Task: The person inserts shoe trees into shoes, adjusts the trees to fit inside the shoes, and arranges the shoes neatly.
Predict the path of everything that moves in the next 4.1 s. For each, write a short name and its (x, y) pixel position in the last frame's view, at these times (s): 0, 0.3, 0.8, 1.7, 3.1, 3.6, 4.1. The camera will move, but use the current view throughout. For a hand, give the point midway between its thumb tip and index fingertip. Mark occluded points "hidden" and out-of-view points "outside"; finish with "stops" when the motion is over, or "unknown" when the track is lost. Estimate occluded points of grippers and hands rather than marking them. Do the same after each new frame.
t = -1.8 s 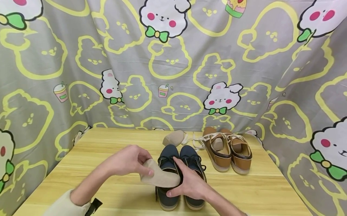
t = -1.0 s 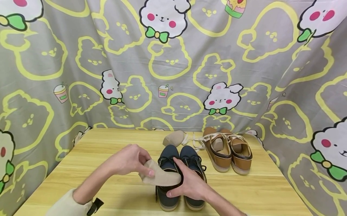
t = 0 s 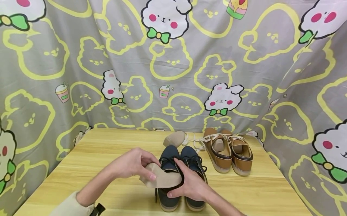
beige shoe tree: (162, 178) (162, 178) (164, 177) (169, 179) stops
left hand: (158, 175) (158, 177) (163, 176) (169, 179) (167, 172) stops

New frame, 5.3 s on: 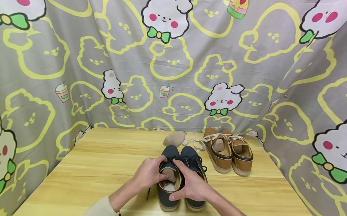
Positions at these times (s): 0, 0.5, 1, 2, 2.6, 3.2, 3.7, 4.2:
left hand: (168, 172) (166, 167) stops

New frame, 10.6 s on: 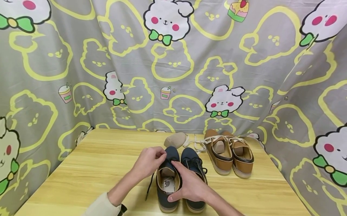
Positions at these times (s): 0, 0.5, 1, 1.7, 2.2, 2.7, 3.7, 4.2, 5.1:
left hand: (166, 157) (166, 153) (168, 135) (169, 132) (171, 138) (171, 139) (170, 140) (168, 140) (163, 136)

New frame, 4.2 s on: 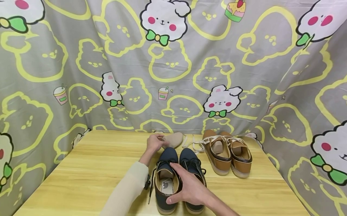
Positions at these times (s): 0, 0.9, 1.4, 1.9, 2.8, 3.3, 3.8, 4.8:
beige shoe tree: (173, 140) (168, 139) (171, 141) (171, 143) (169, 146) stops
left hand: (166, 141) (161, 137) (163, 139) (162, 141) (160, 145) stops

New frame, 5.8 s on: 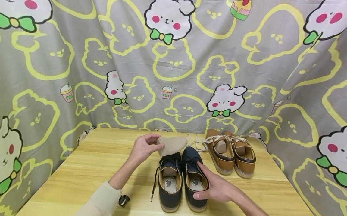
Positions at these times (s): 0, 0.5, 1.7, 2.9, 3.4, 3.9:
beige shoe tree: (173, 145) (175, 149) (183, 173) (190, 179) stops
left hand: (162, 142) (165, 146) (173, 164) (186, 170) (188, 169) (189, 172)

